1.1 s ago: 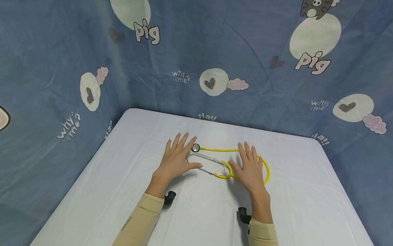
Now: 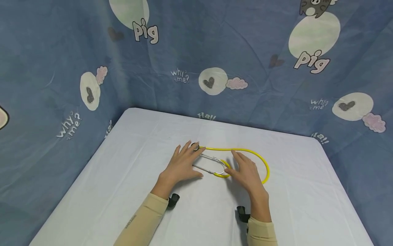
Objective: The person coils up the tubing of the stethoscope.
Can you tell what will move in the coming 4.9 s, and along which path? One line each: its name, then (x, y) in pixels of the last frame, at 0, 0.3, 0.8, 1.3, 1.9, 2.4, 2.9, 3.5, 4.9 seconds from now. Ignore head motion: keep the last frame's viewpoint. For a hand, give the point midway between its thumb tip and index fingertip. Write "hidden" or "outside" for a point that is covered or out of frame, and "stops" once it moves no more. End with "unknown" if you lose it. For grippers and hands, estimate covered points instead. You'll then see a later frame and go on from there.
right hand: (223, 160) (223, 162) (223, 165) (224, 173) (225, 175) (225, 176) (225, 173) (227, 171) (226, 165)

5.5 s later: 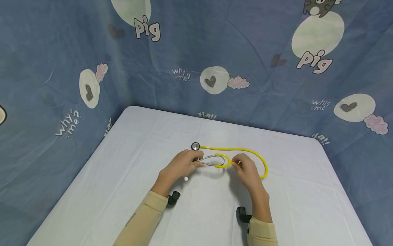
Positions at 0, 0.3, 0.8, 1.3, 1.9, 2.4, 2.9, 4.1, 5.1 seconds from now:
yellow stethoscope: (222, 159) (222, 156) (221, 154) (220, 154) (220, 155) (220, 156) (220, 157) (213, 166) (220, 173)
left hand: (194, 163) (194, 162) (195, 159) (195, 158) (197, 157) (196, 159) (197, 160) (200, 168) (208, 179)
right hand: (226, 162) (228, 162) (227, 162) (220, 164) (213, 167) (207, 172) (205, 172) (206, 164) (219, 160)

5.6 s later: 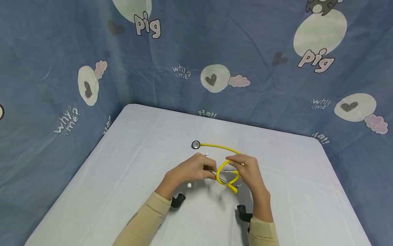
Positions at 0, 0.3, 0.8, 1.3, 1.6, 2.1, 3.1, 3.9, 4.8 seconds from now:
yellow stethoscope: (221, 172) (221, 165) (218, 154) (216, 151) (216, 151) (214, 151) (215, 165) (222, 174) (223, 168)
left hand: (210, 178) (210, 169) (207, 158) (200, 154) (200, 155) (196, 155) (203, 167) (210, 178) (212, 170)
right hand: (221, 160) (221, 160) (216, 162) (208, 164) (208, 166) (209, 171) (213, 165) (219, 163) (220, 163)

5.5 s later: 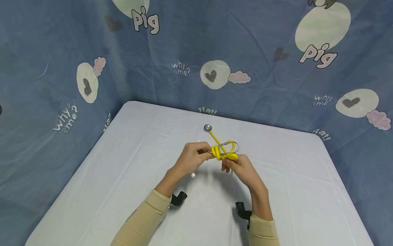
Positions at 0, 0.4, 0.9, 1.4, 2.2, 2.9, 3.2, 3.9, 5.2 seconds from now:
yellow stethoscope: (219, 151) (217, 150) (213, 147) (213, 150) (221, 167) (225, 173) (227, 174) (224, 160) (210, 145)
left hand: (209, 155) (206, 153) (200, 151) (198, 153) (207, 168) (211, 173) (212, 175) (211, 164) (197, 149)
right hand: (216, 161) (212, 162) (213, 170) (215, 166) (220, 161) (223, 159) (224, 160) (222, 158) (212, 163)

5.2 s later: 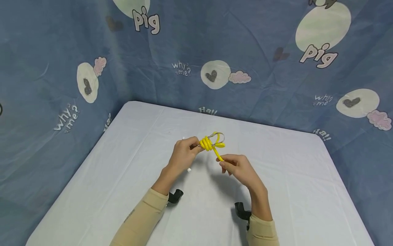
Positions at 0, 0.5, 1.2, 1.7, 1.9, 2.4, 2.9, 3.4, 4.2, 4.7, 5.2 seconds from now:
yellow stethoscope: (209, 144) (211, 146) (212, 154) (222, 166) (223, 168) (227, 172) (225, 163) (219, 149) (209, 143) (213, 150) (215, 151)
left hand: (197, 149) (197, 149) (198, 157) (208, 169) (210, 170) (215, 173) (212, 165) (207, 153) (196, 148) (199, 153) (202, 154)
right hand: (212, 162) (212, 164) (217, 163) (220, 157) (222, 157) (227, 159) (225, 158) (219, 157) (213, 161) (213, 165) (212, 170)

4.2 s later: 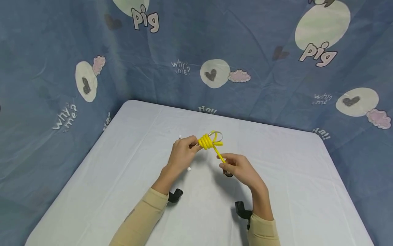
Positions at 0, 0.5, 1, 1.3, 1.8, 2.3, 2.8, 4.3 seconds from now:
yellow stethoscope: (208, 142) (213, 149) (215, 151) (215, 153) (215, 152) (220, 157) (225, 156) (225, 156)
left hand: (195, 147) (199, 152) (201, 153) (201, 155) (201, 155) (207, 159) (210, 159) (210, 159)
right hand: (213, 161) (213, 164) (211, 169) (214, 172) (215, 171) (222, 156) (230, 147) (230, 148)

